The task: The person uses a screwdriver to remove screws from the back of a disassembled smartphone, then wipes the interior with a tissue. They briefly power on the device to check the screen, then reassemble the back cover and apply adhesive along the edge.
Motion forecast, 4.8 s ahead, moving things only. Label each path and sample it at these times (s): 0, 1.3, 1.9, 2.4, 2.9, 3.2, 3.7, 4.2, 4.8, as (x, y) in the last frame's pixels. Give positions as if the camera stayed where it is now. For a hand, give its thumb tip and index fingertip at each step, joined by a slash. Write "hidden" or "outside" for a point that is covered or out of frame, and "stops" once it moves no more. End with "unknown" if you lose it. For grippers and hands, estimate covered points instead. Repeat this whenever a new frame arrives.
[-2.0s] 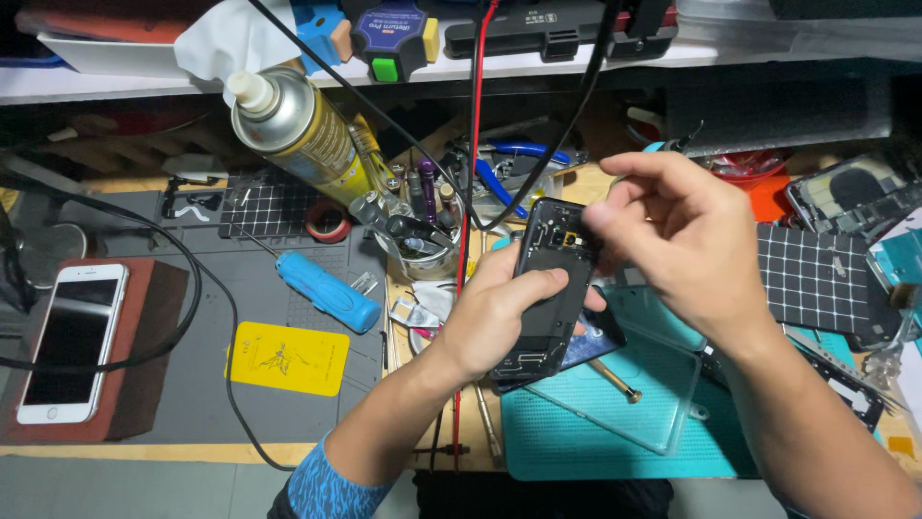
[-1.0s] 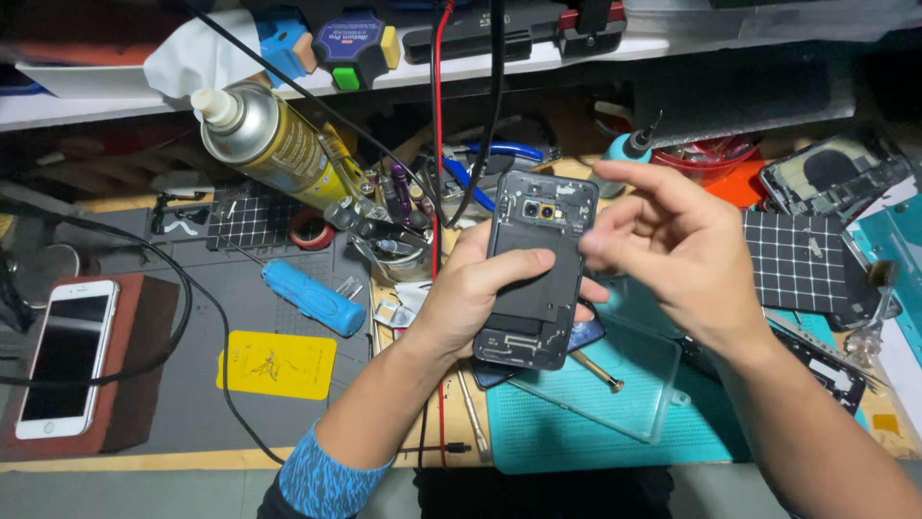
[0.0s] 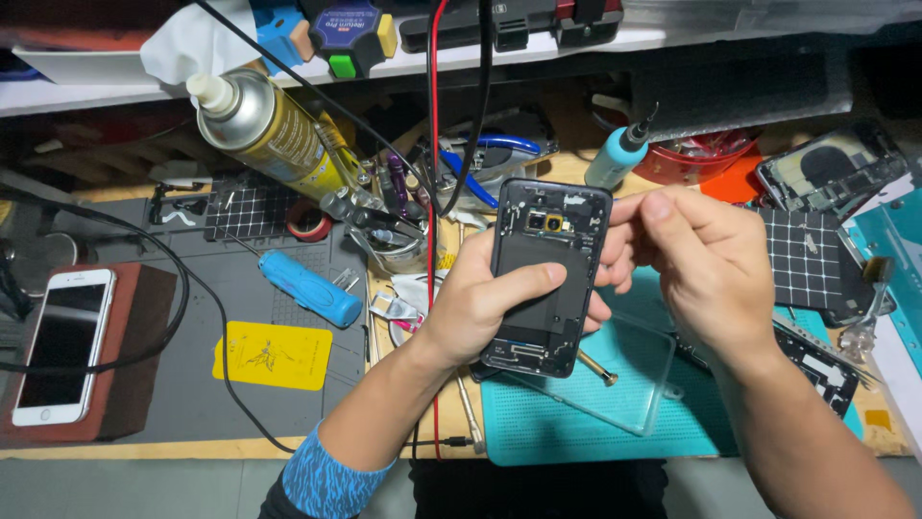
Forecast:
opened black smartphone body: (546, 280) (548, 274) (531, 274) (511, 258) (519, 238) (517, 237) (518, 232) (499, 225) (495, 209)
left hand: (556, 269)/(598, 240) (561, 258)/(577, 244) (544, 258)/(556, 247) (518, 224)/(543, 209) (508, 171)/(580, 183) (502, 175)/(575, 188) (525, 186)/(574, 191) (531, 220)/(556, 187) (498, 176)/(557, 146)
right hand: (653, 206)/(611, 217) (610, 203)/(605, 201) (585, 210)/(579, 213) (610, 200)/(615, 207) (643, 272)/(641, 275) (620, 274)/(605, 225) (576, 315)/(593, 292) (579, 273)/(566, 285) (507, 354)/(530, 232)

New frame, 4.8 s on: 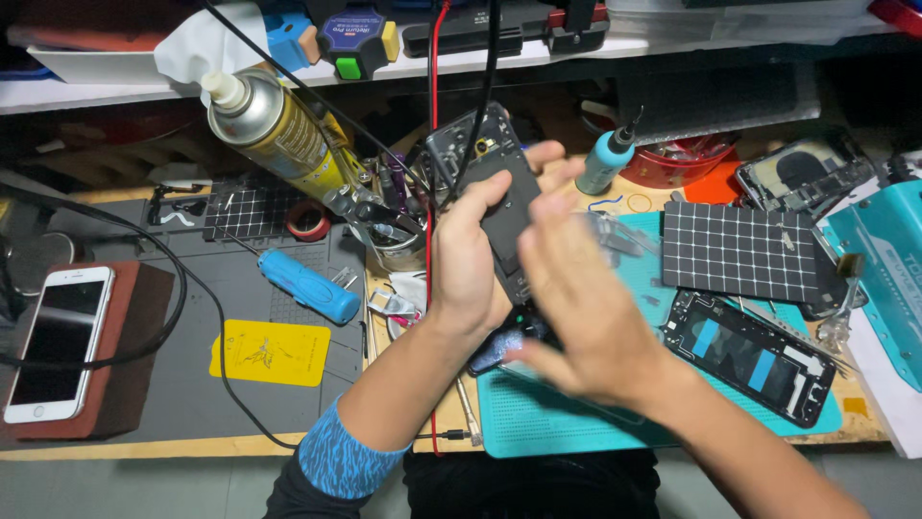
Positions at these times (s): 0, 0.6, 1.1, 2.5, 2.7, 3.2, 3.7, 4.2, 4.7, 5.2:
opened black smartphone body: (493, 199) (493, 214) (484, 216) (537, 343) (538, 335) (549, 336) stops
glossy dark blue phone back cover: (507, 342) (507, 342) (507, 342) (610, 242) (613, 242) (604, 250) (580, 269) (519, 230) (592, 249) (554, 208)
left hand: (494, 176)/(550, 148) (487, 182)/(545, 156) (477, 177)/(518, 155) (549, 313)/(531, 261) (546, 314)/(521, 274) (544, 228)/(559, 230) (571, 244)/(575, 228) (511, 203)/(509, 204) (575, 217)/(582, 214) (534, 185)/(551, 183)
right hand: (503, 347)/(525, 227) (538, 326)/(532, 249) (552, 363)/(554, 341) (639, 245)/(630, 193) (634, 247)/(624, 200) (633, 247)/(615, 226) (613, 227)/(610, 229) (695, 197)/(704, 196) (686, 208)/(686, 206) (631, 251)/(623, 204)

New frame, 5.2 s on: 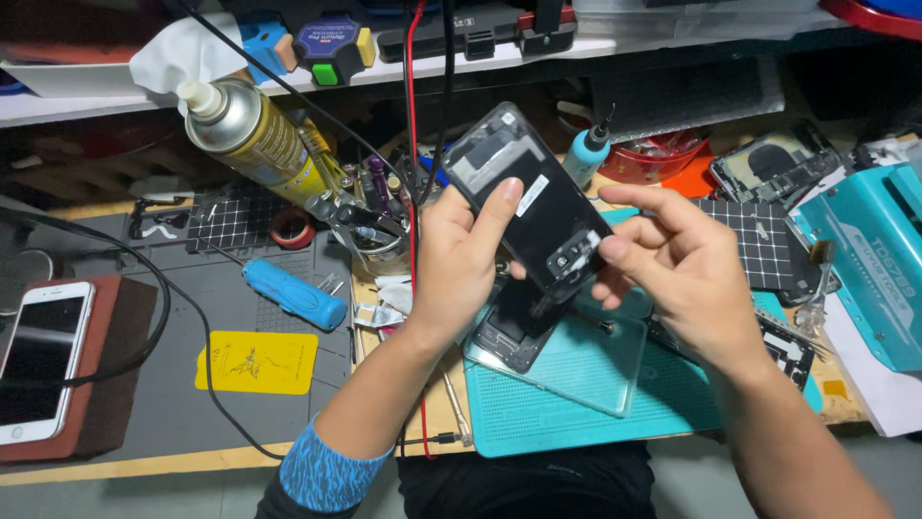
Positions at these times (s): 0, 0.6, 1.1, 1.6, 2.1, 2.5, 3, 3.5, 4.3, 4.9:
glossy dark blue phone back cover: (527, 200) (562, 219) (557, 285) (556, 275) (553, 223) (490, 206) (502, 207) (421, 260) (230, 261) (254, 229)
left hand: (514, 184)/(530, 182) (489, 219)/(542, 230) (560, 287)/(594, 270) (555, 279)/(579, 252) (565, 219)/(560, 166) (465, 170)/(541, 165) (489, 219)/(515, 213) (424, 290)/(438, 223) (253, 263)/(237, 198) (244, 217)/(248, 162)
right hand: (611, 245)/(602, 200) (647, 220)/(627, 228) (677, 196)/(657, 231) (660, 183)/(635, 209) (575, 233)/(574, 205) (524, 338)/(500, 260) (548, 239)/(544, 208) (483, 301)/(487, 283) (275, 113)/(257, 83) (271, 87)/(270, 82)

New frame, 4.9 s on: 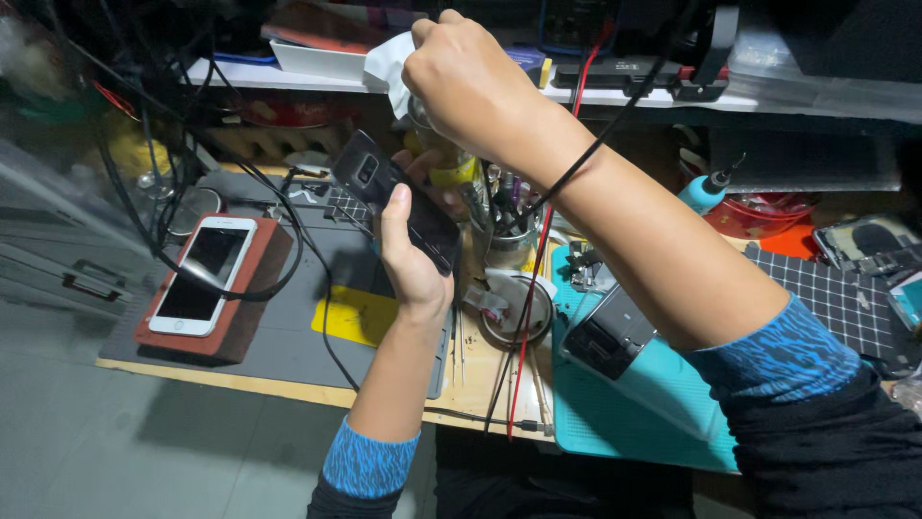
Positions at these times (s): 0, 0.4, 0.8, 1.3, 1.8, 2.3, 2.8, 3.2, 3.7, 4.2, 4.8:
glossy dark blue phone back cover: (398, 202) (428, 245) (578, 300) (606, 280) (581, 254) (592, 262) (598, 260) (562, 230) (587, 225) (596, 245) (602, 276)
small white tissue: hidden hidden (641, 101) (610, 171) (616, 169) (670, 222) (646, 195) (575, 275) (615, 225) (631, 234) (633, 193)
left hand: (397, 189)/(406, 148) (390, 258)/(458, 190) (525, 251)/(642, 276) (553, 209)/(644, 224) (528, 202)/(620, 202) (527, 202)/(644, 210) (537, 201)/(643, 215) (504, 176)/(611, 174) (590, 221)/(582, 179) (564, 222)/(622, 216) (555, 247)/(610, 242)
right hand: (437, 94)/(438, 90) (434, 93)/(434, 88) (630, 87)/(637, 76) (613, 204)/(614, 185) (630, 199)/(626, 179) (697, 239)/(692, 214) (674, 232)/(663, 204) (624, 310)/(588, 272) (639, 251)/(632, 224) (639, 259)/(628, 230) (633, 204)/(639, 183)

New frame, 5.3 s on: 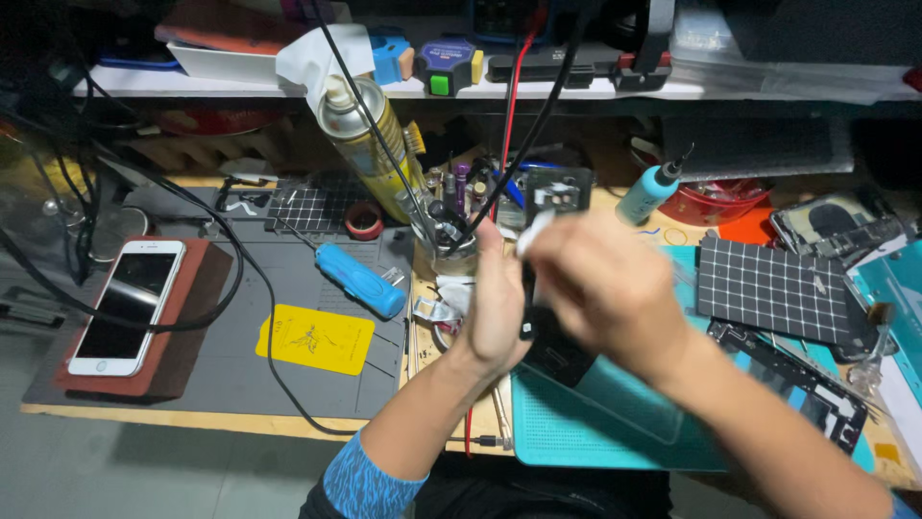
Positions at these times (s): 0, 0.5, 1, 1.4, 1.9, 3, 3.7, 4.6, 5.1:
glossy dark blue phone back cover: (553, 238) (551, 248) (531, 227) (544, 227) (545, 246) (558, 290) (520, 240) (512, 215) (509, 249)
small white tissue: (536, 234) (530, 203) (557, 284) (522, 296) (594, 252) (630, 208) (502, 296) (557, 272) (639, 218)
left hand: (480, 221)/(583, 222) (486, 211)/(579, 209) (459, 183)/(574, 175) (466, 180)/(581, 174) (485, 214)/(577, 209) (496, 230)/(603, 260) (466, 196)/(547, 198) (439, 174)/(531, 152) (503, 200)/(521, 176)
right hand: (538, 261)/(533, 244) (543, 234)/(540, 216) (568, 294)/(567, 277) (531, 328)/(521, 305) (589, 273)/(591, 252) (629, 217)/(641, 203) (528, 348)/(501, 308) (564, 299)/(557, 280) (645, 235)/(647, 221)

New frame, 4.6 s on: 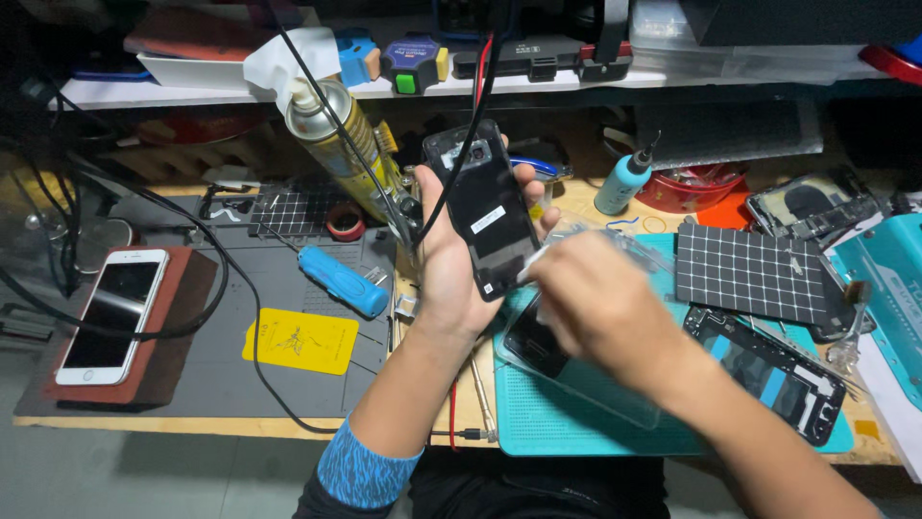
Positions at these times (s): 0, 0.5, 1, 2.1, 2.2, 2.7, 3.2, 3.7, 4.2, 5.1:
glossy dark blue phone back cover: (484, 209) (483, 243) (497, 266) (579, 283) (578, 284) (575, 284) (574, 285) (548, 312) stops
small white tissue: (533, 264) (614, 207) hidden (581, 227) stops
left hand: (414, 172)/(503, 146) (476, 195)/(497, 171) (522, 286)/(469, 223) (607, 310)/(561, 273) (605, 312)/(559, 273) (603, 315)/(554, 270) (608, 321)/(553, 272) (449, 276)/(439, 266) (273, 239)/(250, 213) (167, 128)/(163, 125)
right hand: (541, 290)/(531, 271) (621, 224)/(622, 210) (586, 200)/(585, 199) (610, 256)/(606, 248) (606, 259)/(603, 253) (603, 270)/(597, 258) (596, 264)/(594, 250) (489, 316)/(490, 304) (289, 244)/(291, 218) (259, 119)/(247, 106)

